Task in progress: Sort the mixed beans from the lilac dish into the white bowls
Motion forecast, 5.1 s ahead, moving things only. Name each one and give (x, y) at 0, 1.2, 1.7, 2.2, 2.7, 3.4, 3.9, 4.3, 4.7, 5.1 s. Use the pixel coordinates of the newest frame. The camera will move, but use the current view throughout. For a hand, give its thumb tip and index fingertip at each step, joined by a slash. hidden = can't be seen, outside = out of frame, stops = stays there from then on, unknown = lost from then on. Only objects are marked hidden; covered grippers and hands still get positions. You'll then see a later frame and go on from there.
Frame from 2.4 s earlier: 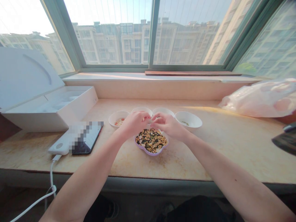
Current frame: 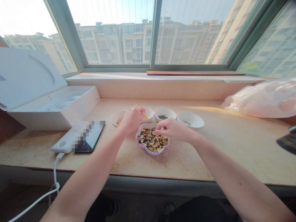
pale speckled bean: hidden hidden (156, 140) (154, 125) (156, 120) hidden hidden hidden hidden hidden
small green bean: hidden hidden hidden hidden hidden hidden hidden hidden (151, 142) (152, 129)
left hand: (144, 112)/(146, 115) (143, 114)/(142, 119) (143, 113)/(143, 117) (153, 117)/(155, 121) (156, 120)/(157, 122) (125, 123)/(125, 124) (126, 122)/(125, 123) (127, 120)/(126, 121) (127, 117)/(127, 120) (140, 117)/(141, 120)
right hand: (153, 132)/(157, 137) (158, 142)/(156, 144) (160, 139)/(156, 143) (154, 126)/(152, 127) (155, 121)/(156, 120) (151, 151)/(143, 142) unknown

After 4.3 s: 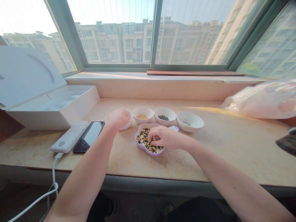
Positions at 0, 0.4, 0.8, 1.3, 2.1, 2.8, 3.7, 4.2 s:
small green bean: hidden (150, 142) (151, 129) (183, 116) hidden hidden hidden hidden
small yellow bean: hidden hidden hidden hidden (156, 138) (145, 114) hidden hidden
left hand: (126, 119)/(126, 121) (126, 117)/(126, 119) (140, 117)/(141, 120) (155, 146)/(156, 142) (153, 138)/(154, 144) (142, 114)/(145, 117) stops
right hand: (152, 143)/(150, 146) (151, 143)/(150, 145) (152, 129)/(153, 134) (185, 119)/(183, 120) (184, 121)/(182, 121) (163, 125)/(161, 125) (158, 140)/(155, 145) (154, 132)/(154, 136)

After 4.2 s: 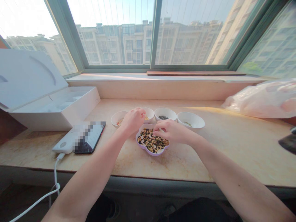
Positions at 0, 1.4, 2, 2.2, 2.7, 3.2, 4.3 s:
small black bean: hidden hidden (160, 132) (158, 121) (157, 124) (165, 115) hidden
left hand: (143, 116)/(145, 117) (158, 140)/(159, 144) (159, 133)/(160, 136) (156, 123)/(158, 126) (158, 125)/(154, 127) (153, 133)/(160, 136) (156, 134)/(156, 137)
right hand: (154, 133)/(154, 137) (166, 114)/(165, 115) (164, 114)/(163, 116) (160, 114)/(160, 125) (155, 126)/(160, 131) (166, 116)/(164, 117) (165, 116)/(162, 116)

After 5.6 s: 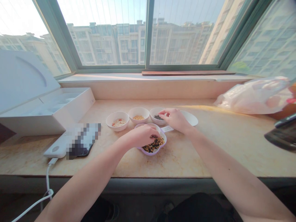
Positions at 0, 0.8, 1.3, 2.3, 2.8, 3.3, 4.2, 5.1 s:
pale speckled bean: hidden hidden hidden hidden hidden hidden (143, 142) (152, 119)
left hand: (153, 138)/(159, 141) (149, 125)/(160, 121) (153, 124)/(160, 118) (145, 140)/(150, 144) (145, 137)/(150, 144) (141, 114)/(144, 115) (140, 114)/(142, 114) (154, 121)/(157, 119)
right hand: (160, 116)/(158, 116) (158, 116)/(154, 115) (150, 124)/(156, 131) (162, 114)/(161, 115) (161, 114)/(160, 115) (152, 126)/(149, 127) (144, 142)/(143, 147) (149, 119)/(150, 121)

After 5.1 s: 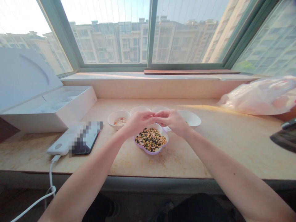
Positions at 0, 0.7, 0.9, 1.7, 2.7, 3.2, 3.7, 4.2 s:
small yellow bean: hidden hidden hidden (152, 133) (153, 118) (149, 114) hidden hidden
left hand: (156, 120)/(159, 118) (126, 115)/(129, 118) (123, 121)/(124, 124) (121, 123)/(123, 126) (149, 118)/(152, 118) (148, 113)/(149, 117) (139, 113)/(139, 119) (141, 113)/(140, 117)
right hand: (151, 118)/(152, 120) (159, 140)/(162, 141) (160, 142)/(165, 145) (160, 135)/(151, 137) (154, 121)/(152, 113) (155, 126)/(152, 128) (163, 136)/(159, 141) (160, 135)/(155, 139)

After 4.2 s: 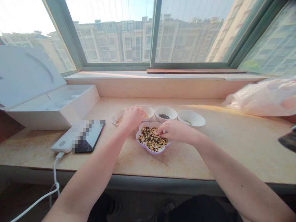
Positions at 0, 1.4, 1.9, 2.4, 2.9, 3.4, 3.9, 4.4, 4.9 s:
small yellow bean: hidden hidden hidden hidden (159, 132) (158, 127) (157, 127) (159, 118) (151, 112)
left hand: (144, 113)/(143, 117) (157, 116)/(157, 119) (139, 114)/(141, 119) (142, 113)/(143, 115) (144, 113)/(145, 115) (146, 114)/(147, 115) (147, 114)/(150, 114) (157, 118)/(160, 119) (149, 112)/(151, 116)
right hand: (162, 135)/(158, 139) (156, 119)/(153, 112) (166, 138)/(159, 140) (166, 136)/(158, 139) (161, 134)/(157, 135) (159, 130)/(157, 128) (159, 129)/(156, 126) (158, 118)/(157, 113) (160, 124)/(153, 121)

